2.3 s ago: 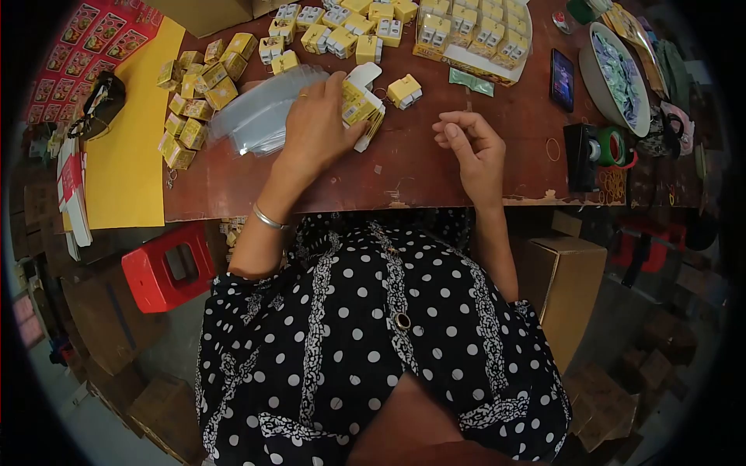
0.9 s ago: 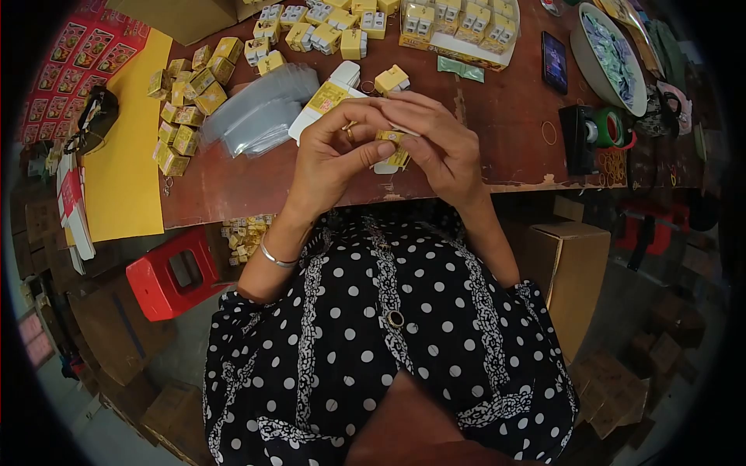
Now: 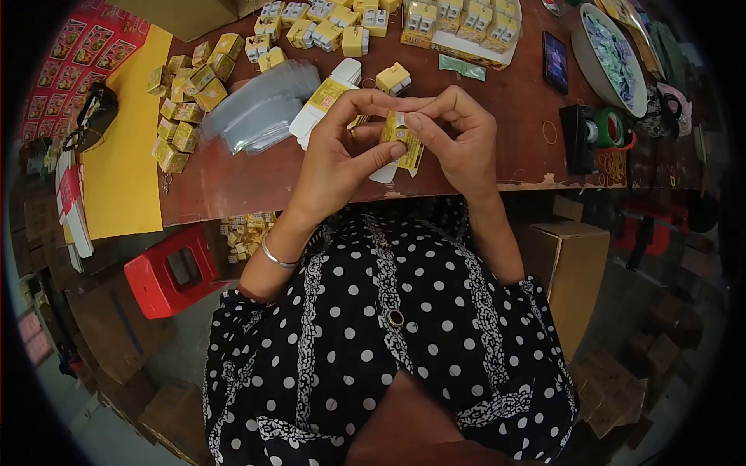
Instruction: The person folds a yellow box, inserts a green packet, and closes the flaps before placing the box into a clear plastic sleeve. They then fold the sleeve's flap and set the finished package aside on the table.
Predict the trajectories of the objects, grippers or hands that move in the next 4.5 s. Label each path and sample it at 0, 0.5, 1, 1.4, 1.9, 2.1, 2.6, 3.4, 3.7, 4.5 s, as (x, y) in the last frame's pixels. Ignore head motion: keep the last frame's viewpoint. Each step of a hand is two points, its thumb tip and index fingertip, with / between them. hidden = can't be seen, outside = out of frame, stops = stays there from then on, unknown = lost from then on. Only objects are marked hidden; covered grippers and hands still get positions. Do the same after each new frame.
small yellow carton: (401, 142) (402, 143) (395, 145) (390, 115) (374, 150) (380, 151) (401, 122) (410, 163) (406, 148) (405, 147)
small green packet: (473, 70) (473, 70) (473, 70) (473, 70) (473, 70) (472, 72) (435, 104) hidden hidden hidden
left hand: (402, 148)/(390, 101) (400, 143)/(395, 107) (399, 143)/(400, 127) (387, 120)/(376, 100) (369, 174)/(383, 129) (381, 170)/(381, 122) (411, 153)/(390, 104) (408, 179)/(416, 144) (406, 160)/(391, 124) (411, 158)/(394, 118)
right hand: (409, 118)/(419, 120) (413, 129)/(416, 124) (409, 139)/(411, 131) (408, 129)/(422, 91) (480, 78)/(484, 66) (479, 83)/(484, 79) (436, 111)/(438, 110) (421, 166)/(404, 117) (409, 152)/(401, 120) (417, 133)/(420, 126)

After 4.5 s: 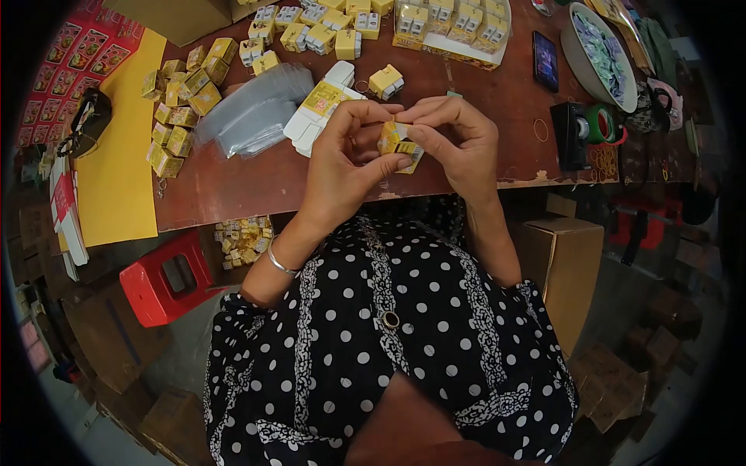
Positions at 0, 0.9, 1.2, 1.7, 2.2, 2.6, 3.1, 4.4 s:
small yellow carton: (400, 147) (206, 80) (225, 81) stops
small yellow carton: hidden (332, 103) (334, 100) (360, 98) (411, 137) (413, 148) (410, 145) (405, 150)
left hand: (406, 156)/(389, 117) (217, 77)/(201, 57) (347, 113)/(319, 75) (372, 120)/(353, 67) (409, 159)/(412, 123) (398, 154)/(408, 129) (398, 149)/(388, 90) (401, 147)/(408, 125)
right hand: (411, 132)/(414, 124) (459, 108)/(451, 96) (437, 119)/(429, 108) (410, 122)/(411, 91) (410, 141)/(417, 92) (413, 155)/(408, 107) (413, 146)/(407, 110) (415, 144)/(420, 133)

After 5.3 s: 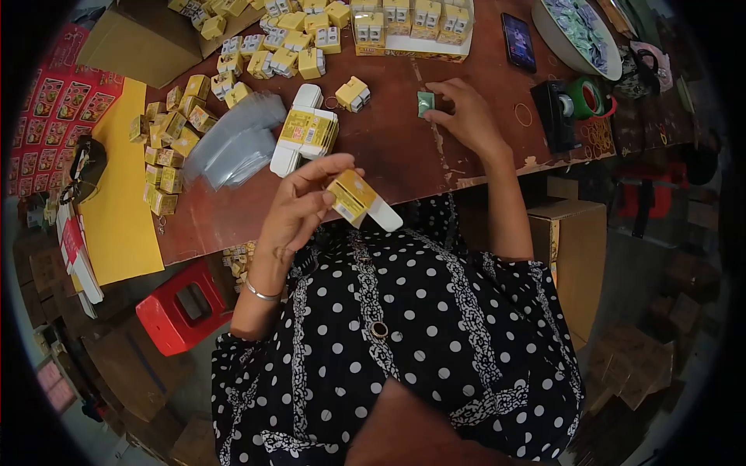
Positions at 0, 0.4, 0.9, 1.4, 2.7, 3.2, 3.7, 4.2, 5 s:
small yellow carton: (352, 197) (339, 225) (358, 151) (375, 166) (369, 162) (328, 133) (190, 129) stops
small green packet: (425, 104) (425, 112) (359, 157) hidden hidden hidden hidden hidden hidden
stack of flat yellow and white carton blanks: (305, 130) (305, 130) (305, 130) (305, 130) (305, 130) (305, 130) (305, 130) (310, 139) (507, 114)
left hand: (334, 206)/(349, 160) (326, 252)/(340, 220) (355, 189)/(340, 131) (364, 192)/(364, 153) (358, 172)/(355, 143) (313, 157)/(312, 145) (262, 138)/(253, 123) (310, 158)/(292, 134) (491, 129)/(488, 100)
right hand: (431, 109)/(433, 92) (425, 115)/(423, 103) (374, 154)/(360, 132) (369, 178)/(359, 137) (370, 157)/(372, 151) (377, 145)/(368, 129) (344, 142)/(344, 110) (331, 170)/(311, 124) (497, 140)/(510, 104)

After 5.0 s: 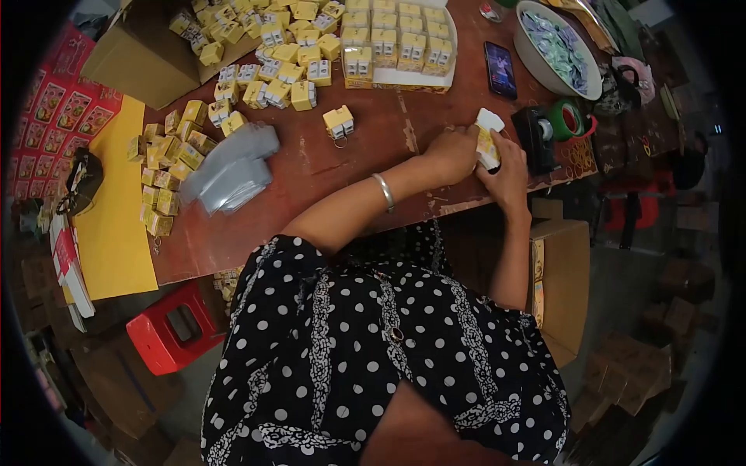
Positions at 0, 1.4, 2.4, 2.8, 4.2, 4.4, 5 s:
clear plastic sleeve: hidden (229, 179) (232, 181) (222, 185) (317, 206) (317, 202) (312, 197)
left hand: (472, 157)/(469, 129) (217, 192)/(195, 156) (223, 201)/(197, 162) (238, 209)/(195, 164) (323, 221)/(307, 180) (309, 210)/(296, 169) (352, 234)/(281, 166)
right hand: (479, 167)/(490, 132) (324, 139)/(312, 106) (320, 196)/(311, 178) (290, 189)/(276, 165) (326, 198)/(308, 166) (328, 188)/(313, 157) (309, 172)/(292, 160)

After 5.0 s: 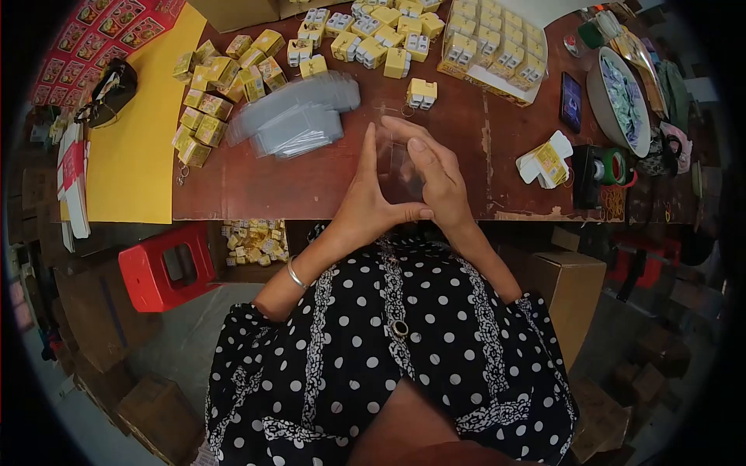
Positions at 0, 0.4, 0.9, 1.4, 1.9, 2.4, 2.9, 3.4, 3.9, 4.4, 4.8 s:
small yellow carton: (252, 83) (252, 83) (252, 83) (252, 83) (252, 82) (290, 86) (428, 139) (436, 164) (419, 144) (429, 106) (407, 118)
clear plastic sleeve: (397, 167) (384, 165) (350, 173) (298, 177) (246, 177) (249, 180) (338, 168) (357, 168) (367, 162) (378, 151) (380, 155)
left hand: (429, 215)/(369, 126) (404, 196)/(372, 126) (354, 185)/(348, 141) (285, 179)/(283, 143) (223, 182)/(233, 152) (241, 183)/(232, 153) (329, 179)/(325, 143) (357, 181)/(345, 144) (363, 178)/(345, 135) (375, 178)/(356, 132) (381, 182)/(361, 138)
right hand: (413, 141)/(391, 123) (406, 153)/(396, 126) (373, 149)/(380, 138) (298, 55)/(300, 56) (250, 89)/(239, 65) (297, 103)/(259, 73) (442, 154)/(433, 107) (442, 161)/(438, 144) (430, 159)/(427, 128) (439, 134)/(449, 95) (424, 139)/(417, 107)

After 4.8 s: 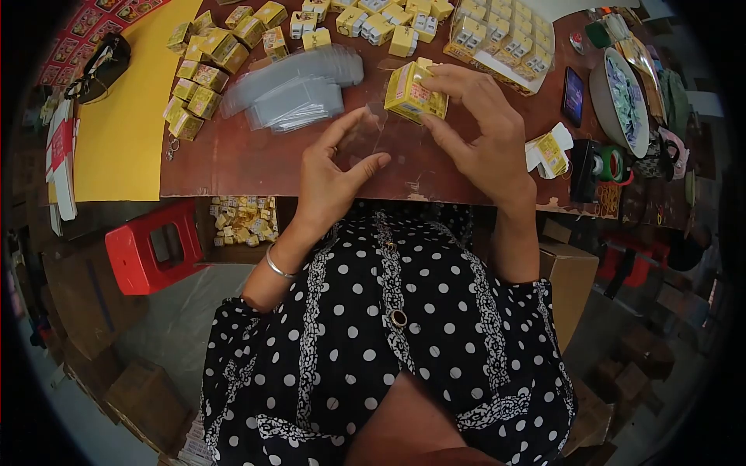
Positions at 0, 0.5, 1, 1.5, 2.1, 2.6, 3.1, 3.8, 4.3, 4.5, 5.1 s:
small yellow carton: (417, 93) (421, 96) (424, 109) (411, 121) (405, 137) (411, 153) (413, 150) (414, 153) (413, 149) (409, 143) (393, 174)
clear plastic sleeve: (385, 130) (390, 136) (397, 141) (405, 141) (405, 142) (412, 157) (416, 155) (416, 157) (415, 154) (412, 149) (417, 164)
left hand: (385, 159)/(365, 112) (390, 165)/(370, 116) (394, 169)/(379, 123) (401, 169)/(377, 103) (401, 164)/(383, 101) (407, 169)/(406, 132) (409, 165)/(390, 116) (413, 167)/(409, 121) (409, 159)/(411, 124) (405, 155)/(402, 126) (393, 193)/(400, 143)
right hand: (435, 115)/(432, 81) (434, 118)/(433, 80) (445, 129)/(434, 94) (425, 129)/(427, 106) (420, 134)/(417, 109) (422, 154)/(419, 119) (423, 159)/(436, 145) (427, 136)/(429, 139) (426, 131)/(426, 136) (422, 146)/(419, 125) (446, 94)/(444, 80)

